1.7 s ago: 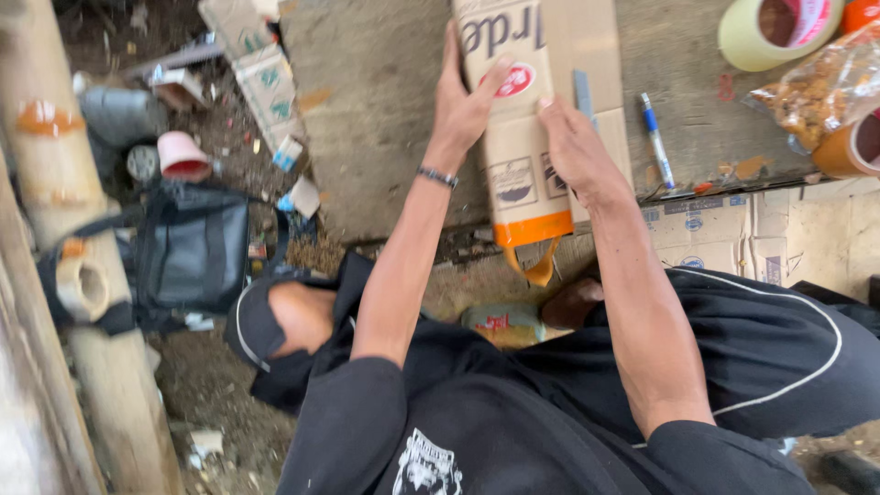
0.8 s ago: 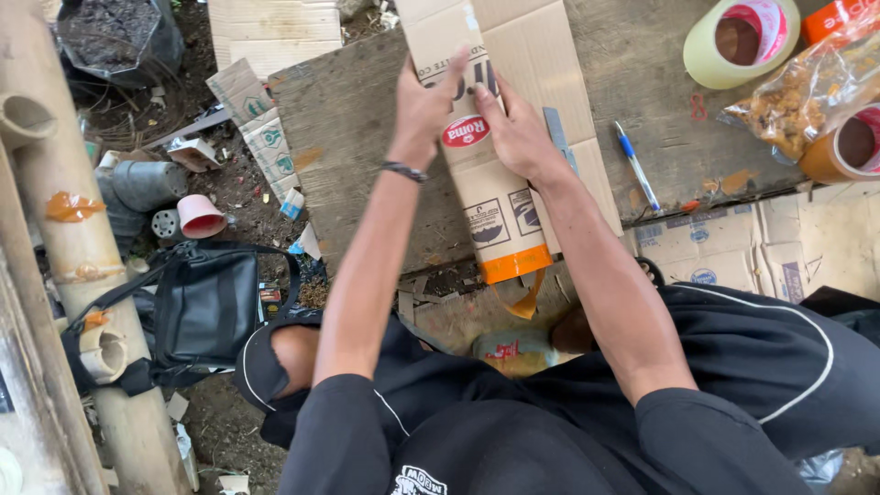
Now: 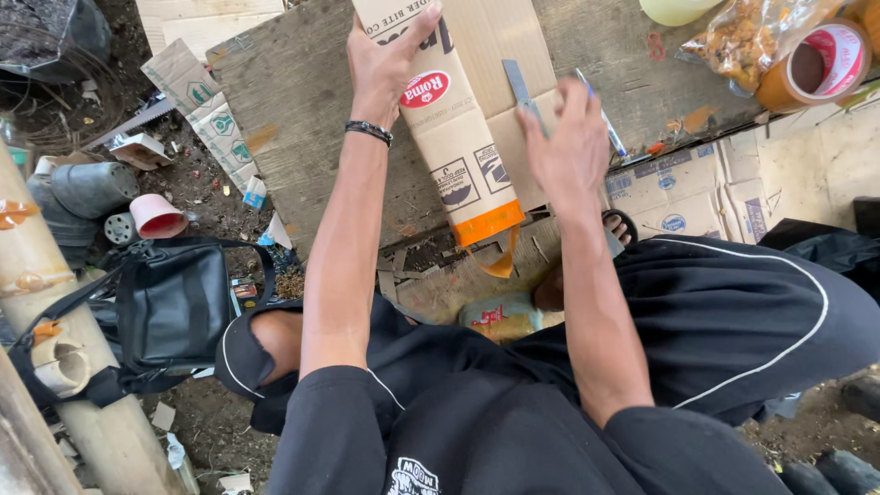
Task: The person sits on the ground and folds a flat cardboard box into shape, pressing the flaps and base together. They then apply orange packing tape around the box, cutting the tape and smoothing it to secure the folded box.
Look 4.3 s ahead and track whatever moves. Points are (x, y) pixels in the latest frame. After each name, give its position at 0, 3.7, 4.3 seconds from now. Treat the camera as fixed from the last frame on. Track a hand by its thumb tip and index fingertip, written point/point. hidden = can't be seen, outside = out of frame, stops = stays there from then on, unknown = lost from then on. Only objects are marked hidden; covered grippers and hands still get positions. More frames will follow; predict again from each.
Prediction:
printed cardboard box with orange tape: (447, 110) (460, 114) (472, 106)
utility knife: (523, 94) (509, 176) (528, 140)
left hand: (433, 18)/(405, 3) (422, 14)/(402, 27) (417, 60)/(392, 41)
right hand: (521, 116)/(552, 90) (478, 196)/(530, 141) (492, 167)/(525, 107)

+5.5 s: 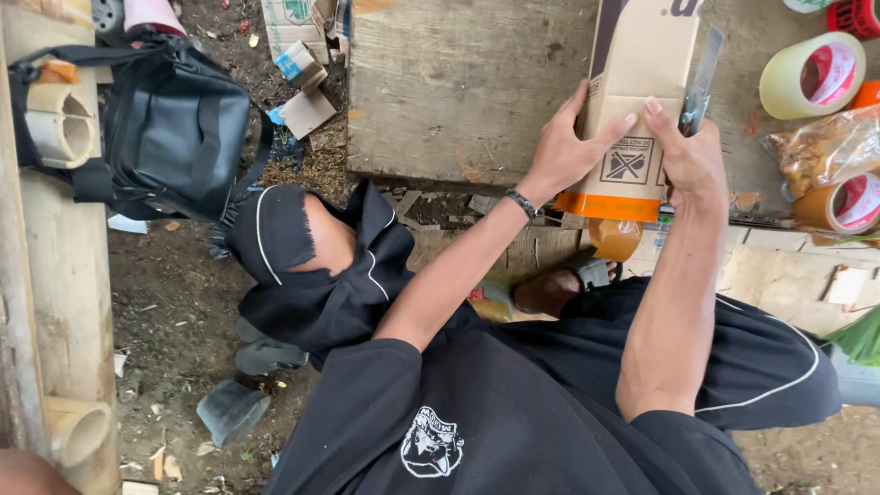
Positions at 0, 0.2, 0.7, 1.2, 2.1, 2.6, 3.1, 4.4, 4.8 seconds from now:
printed cardboard box with orange tape: (637, 96) (636, 86) (643, 83) (642, 91) (598, 102) (579, 150) (586, 130) (617, 101) (600, 90)
utility knife: (700, 88) (700, 81) (710, 86) (710, 104) (663, 72) (662, 81) (660, 90) (688, 80) (668, 88)
left hand: (626, 125)/(577, 83) (629, 120)/(584, 79) (640, 110)/(623, 86) (633, 139)/(632, 100) (598, 97)/(556, 53) unknown
right hand: (651, 107)/(647, 117) (656, 104)/(652, 108) (665, 118)/(660, 98) (660, 143)/(658, 108) (628, 110)/(605, 113) (616, 103)/(612, 97) (631, 96)/(616, 86) (652, 102)/(631, 97) (624, 92)/(621, 93)

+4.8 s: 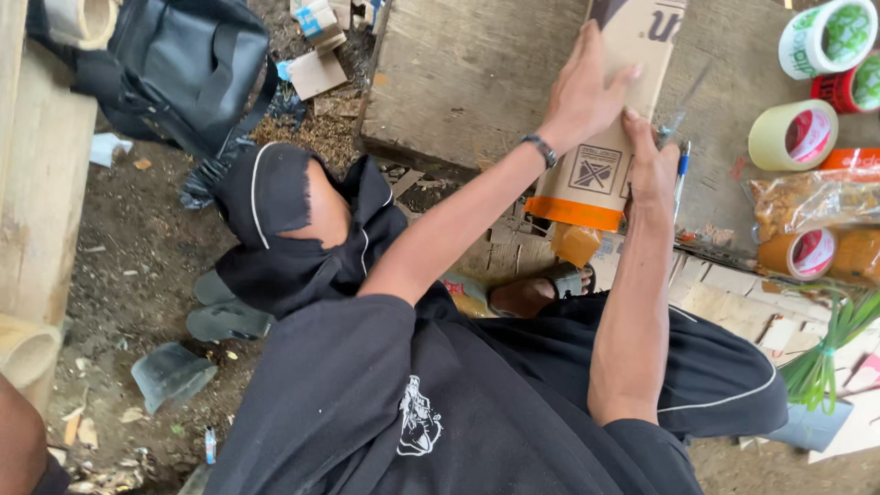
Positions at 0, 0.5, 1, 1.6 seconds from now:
printed cardboard box with orange tape: (612, 110) (580, 104) (572, 127) (532, 105)
utility knife: (674, 120) (622, 93) (526, 53) (552, 128)
left hand: (643, 57)/(592, 4) (584, 50)/(561, 29) (547, 61)/(529, 35) (544, 48)/(524, 18)
right hand: (635, 115)/(629, 117) (567, 99)/(622, 108) (499, 93)/(576, 88) (534, 125)/(558, 93)

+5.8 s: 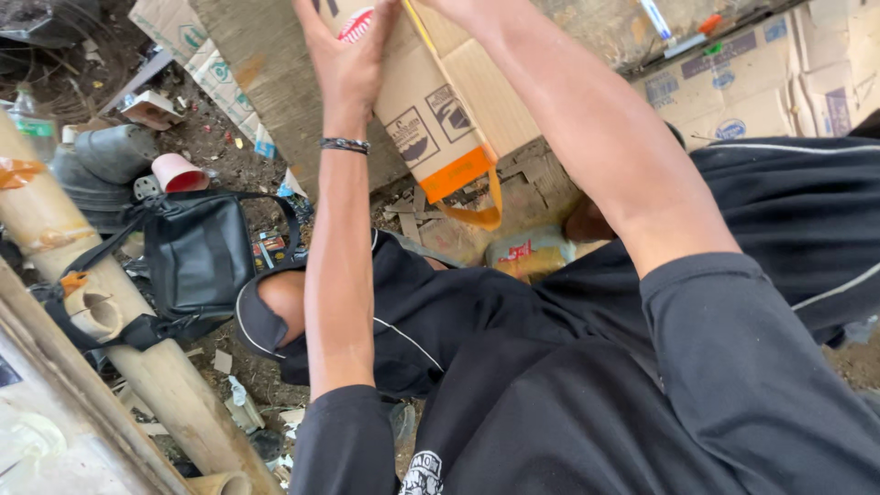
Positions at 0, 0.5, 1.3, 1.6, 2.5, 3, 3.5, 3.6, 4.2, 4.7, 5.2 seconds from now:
printed cardboard box with orange tape: (433, 83) (402, 37) (411, 50) (434, 69) (435, 83) (449, 76) (459, 66) (460, 62) (488, 62) (511, 50) (496, 39)
utility knife: hidden hidden hidden hidden (593, 165) (536, 102) (484, 120) (484, 119) (569, 81) (593, 55) outside
left hand: (394, 5)/outside (404, 2)/outside outside (395, 3)/outside (393, 2)/outside outside unknown

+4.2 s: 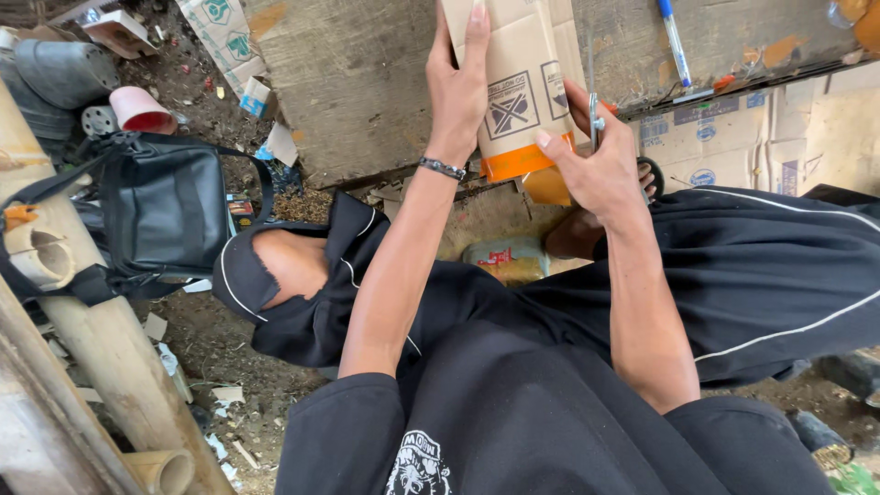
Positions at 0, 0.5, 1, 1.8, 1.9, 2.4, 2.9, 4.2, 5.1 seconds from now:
printed cardboard box with orange tape: (520, 69) (544, 62) (531, 48) (532, 43) (529, 36) (507, 12) (497, 3) outside (487, 27)
utility knife: (594, 104) (620, 85) outside outside outside outside outside outside outside
left hand: (478, 19)/outside outside outside outside (478, 13)/outside (492, 31)/outside outside outside outside
right hand: (543, 137)/(562, 81) (566, 86)/(582, 74) outside outside outside outside outside outside outside

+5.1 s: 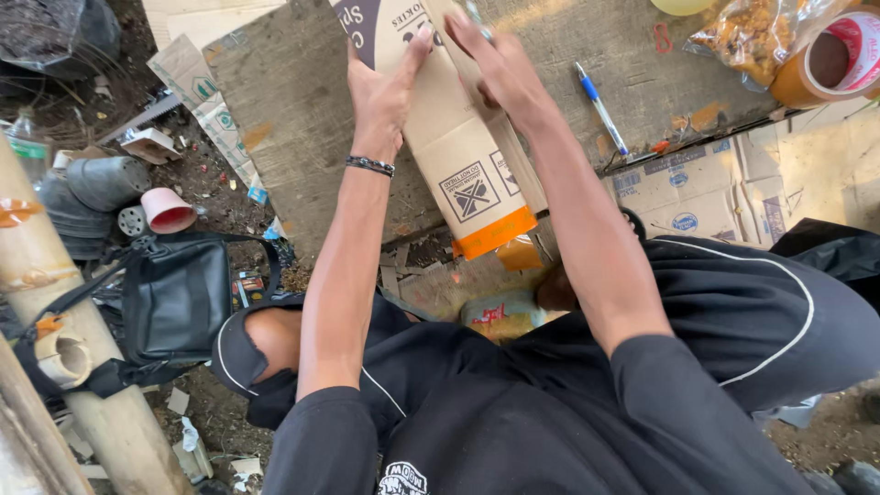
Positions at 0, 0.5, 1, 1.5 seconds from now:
printed cardboard box with orange tape: (443, 121) (444, 94) (445, 76) (455, 77)
utility knife: (478, 22) outside outside outside
left hand: (426, 38)/(391, 21) (431, 33)/(380, 15) outside outside
right hand: (463, 19)/(445, 30) outside outside outside

